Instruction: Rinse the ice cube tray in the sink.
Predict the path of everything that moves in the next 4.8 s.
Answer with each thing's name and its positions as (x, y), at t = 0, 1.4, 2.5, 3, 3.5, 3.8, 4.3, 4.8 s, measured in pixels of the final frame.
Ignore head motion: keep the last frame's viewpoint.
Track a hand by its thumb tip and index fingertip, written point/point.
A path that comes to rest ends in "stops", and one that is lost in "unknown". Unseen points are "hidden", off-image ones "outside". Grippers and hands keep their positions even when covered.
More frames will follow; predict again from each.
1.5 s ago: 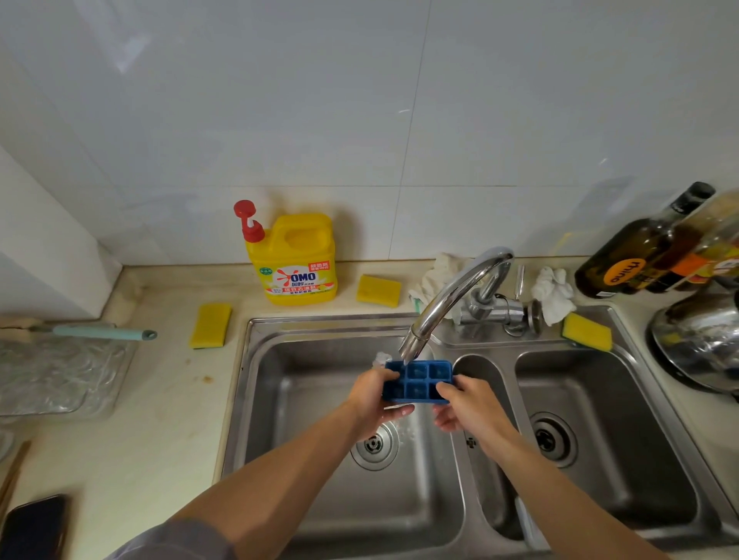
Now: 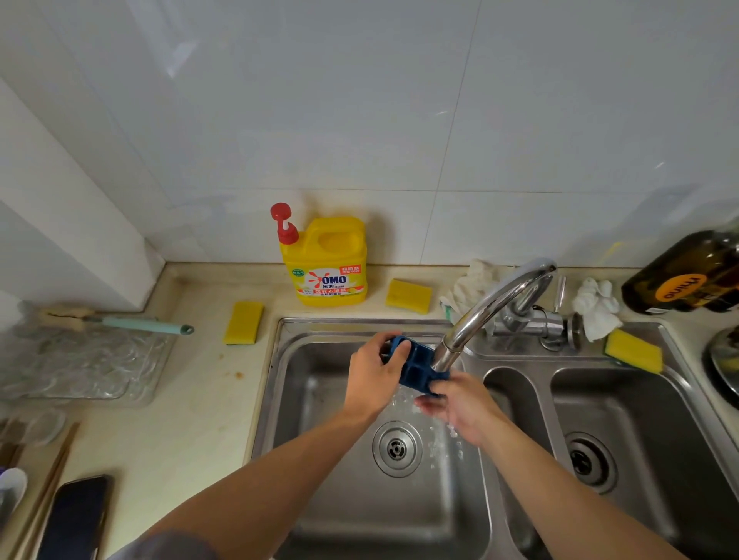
blue six-cell ice cube tray: (417, 366) (421, 376) (430, 392) (425, 392) (418, 409) (417, 409) (427, 382) (430, 396)
left hand: (403, 341)/(404, 336) (397, 342)/(406, 351) (423, 382)/(431, 368) (414, 381)/(426, 384) (422, 382)/(427, 392) (427, 385)/(425, 397) (403, 384)/(416, 378) (407, 383)/(414, 383)
right hand: (428, 389)/(422, 378) (440, 382)/(431, 370) (435, 390)/(425, 382) (434, 392)/(433, 376) (446, 393)/(437, 384) (445, 393)/(433, 382) (448, 389)/(441, 371) (451, 395)/(442, 392)

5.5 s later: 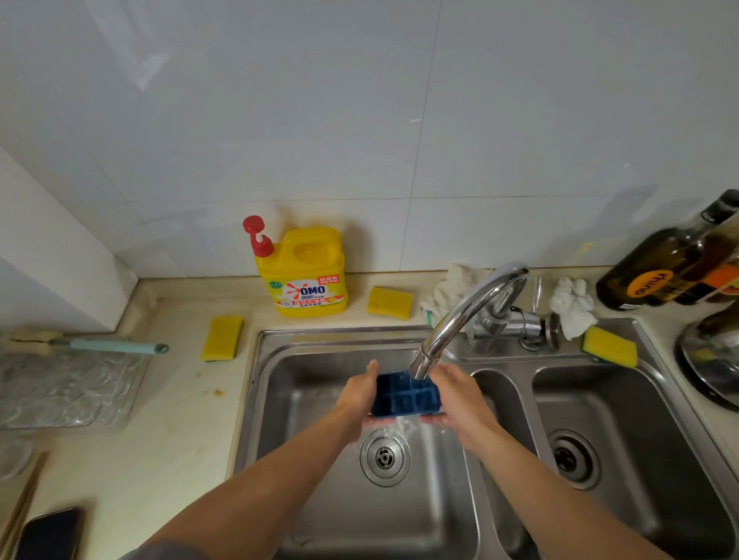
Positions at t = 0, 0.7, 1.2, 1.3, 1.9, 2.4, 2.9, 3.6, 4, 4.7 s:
blue six-cell ice cube tray: (406, 395) (410, 396) (423, 398) (419, 392) (431, 392) (391, 395) (455, 398) (406, 382) (428, 386) (435, 431)
left hand: (377, 362)/(395, 383) (377, 363)/(395, 382) (381, 360)/(402, 379) (383, 361)/(400, 378) (394, 354)/(416, 365) (359, 373)/(373, 381) (425, 376)/(436, 382) (380, 361)/(391, 362) (403, 362)/(415, 366) (389, 413)/(391, 423)
right hand: (428, 367)/(422, 372) (434, 371)/(423, 380) (447, 377)/(431, 386) (445, 368)/(433, 376) (460, 365)/(438, 379) (419, 359)/(408, 377) (496, 375)/(468, 406) (465, 372)/(440, 405) (476, 378)/(452, 408) (443, 414)/(442, 430)

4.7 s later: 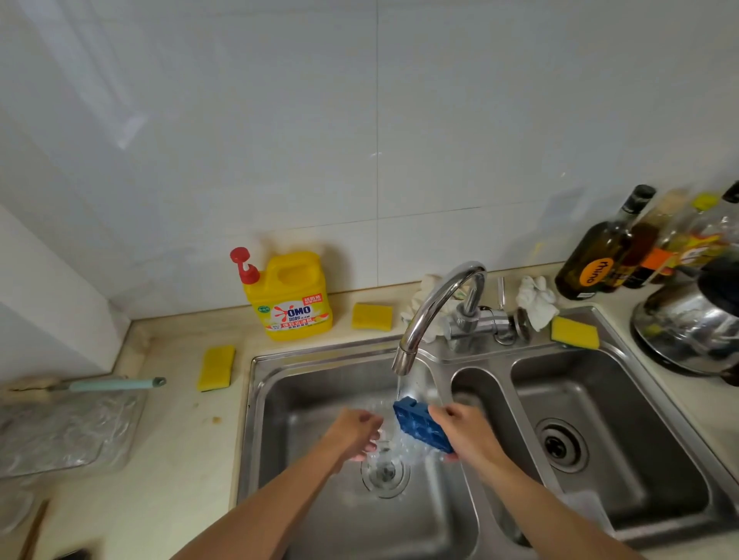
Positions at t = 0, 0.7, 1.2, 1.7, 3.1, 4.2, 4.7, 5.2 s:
blue six-cell ice cube tray: (424, 425) (564, 374) (640, 375) (646, 387) (735, 471) outside outside outside
left hand: (380, 416)/(383, 426) (453, 422)/(452, 435) (523, 416)/(517, 430) (543, 421)/(547, 435) (672, 451)/(658, 434) outside outside outside
right hand: (428, 408)/(429, 423) (571, 378)/(573, 371) (656, 386)/(659, 371) (665, 403)/(659, 385) outside outside outside outside

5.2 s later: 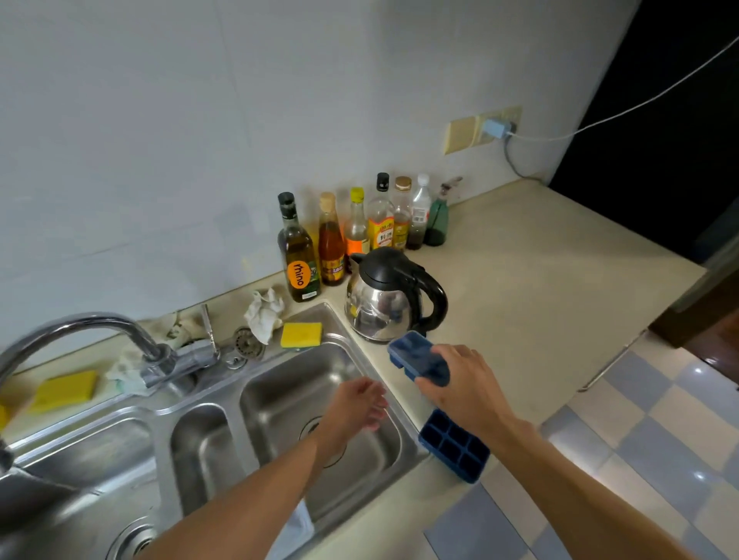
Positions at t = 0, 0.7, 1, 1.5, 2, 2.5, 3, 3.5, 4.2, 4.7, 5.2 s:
blue six-cell ice cube tray: (417, 361) (131, 493) (94, 502) (75, 492) (23, 499) (64, 484) (78, 479) (74, 483) (43, 482) (56, 478) (64, 481)
clear plastic tray lid: (418, 353) (95, 500) (47, 515) (11, 498) (20, 461) (74, 501) outside outside stops
left hand: (378, 383)/(384, 396) (75, 490)/(156, 471) (47, 491)/(127, 482) (64, 461)/(106, 489) outside/(31, 504) (43, 462)/(60, 487) (59, 456)/(77, 483) (46, 461)/(71, 478) outside/(64, 455) (42, 494)/(57, 470) (36, 495)/(45, 476)
right hand: (419, 376)/(429, 349) (95, 526)/(127, 494) (44, 537)/(87, 508) (26, 497)/(59, 481) (100, 457)/(123, 459) (171, 492)/(193, 468) (292, 557)/(269, 490) (282, 545)/(256, 480) (46, 501)/(70, 490) (80, 479)/(73, 474) (88, 487)/(81, 487)

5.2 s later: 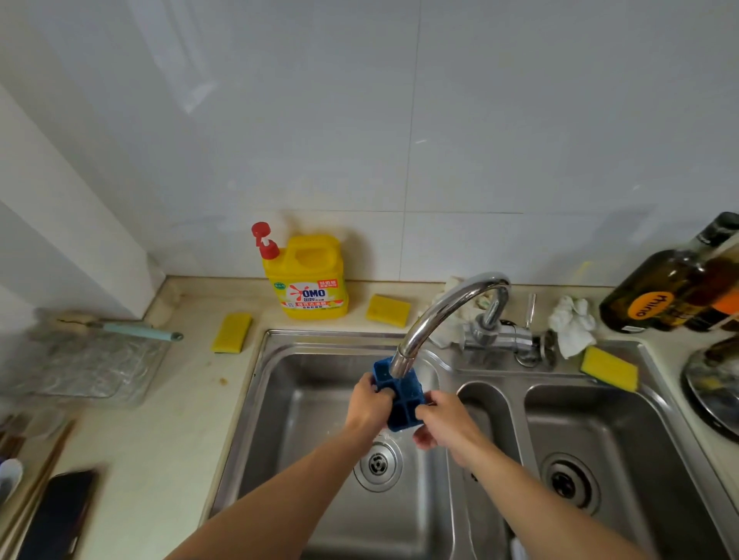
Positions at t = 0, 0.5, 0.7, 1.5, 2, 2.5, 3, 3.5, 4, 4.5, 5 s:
blue six-cell ice cube tray: (400, 394) (393, 395) (396, 399) (394, 400) (390, 414) (382, 415) (386, 417) (396, 393) (394, 385) (411, 396) (409, 385)
left hand: (386, 395)/(391, 382) (381, 395)/(390, 383) (383, 397)/(394, 387) (389, 394)/(395, 390) (385, 401)/(398, 399) (388, 390)/(390, 401) (400, 386)/(397, 399) (374, 393)/(387, 387) (373, 374)/(387, 370) (392, 378)/(402, 377) (385, 399)/(398, 391)
right hand: (424, 414)/(415, 409) (408, 414)/(402, 407) (407, 402)/(402, 396) (404, 396)/(399, 390) (414, 398)/(405, 397) (409, 399)/(399, 394) (414, 406)/(403, 402) (420, 390)/(418, 363) (415, 395)/(410, 373) (431, 394)/(420, 391) (428, 377)/(422, 378)

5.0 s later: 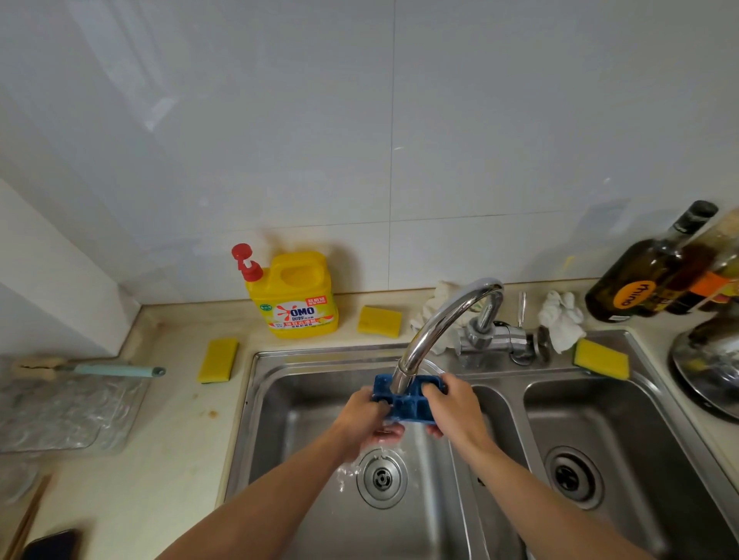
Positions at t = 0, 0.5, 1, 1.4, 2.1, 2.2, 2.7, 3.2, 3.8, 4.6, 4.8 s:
blue six-cell ice cube tray: (410, 398) (397, 409) (400, 396) (391, 392) (409, 407) (416, 405) (407, 390) (408, 398) (405, 402) (409, 420) (405, 407)
left hand: (387, 415)/(399, 405) (370, 395)/(377, 395) (390, 403)/(390, 380) (392, 393)/(395, 388) (401, 399)/(407, 397) (397, 383)/(406, 402) (345, 402)/(351, 416) (351, 407)/(356, 418) (351, 394)/(360, 405) (401, 393)/(410, 392) (398, 400)/(409, 393)
right hand: (429, 389)/(423, 391) (416, 414)/(409, 418) (424, 407)/(418, 403) (402, 399)/(405, 394) (419, 371)/(387, 382) (424, 371)/(390, 384) (412, 359)/(383, 371) (409, 365)/(382, 381) (405, 371)/(382, 388) (404, 380)/(410, 398) (391, 392)/(401, 395)

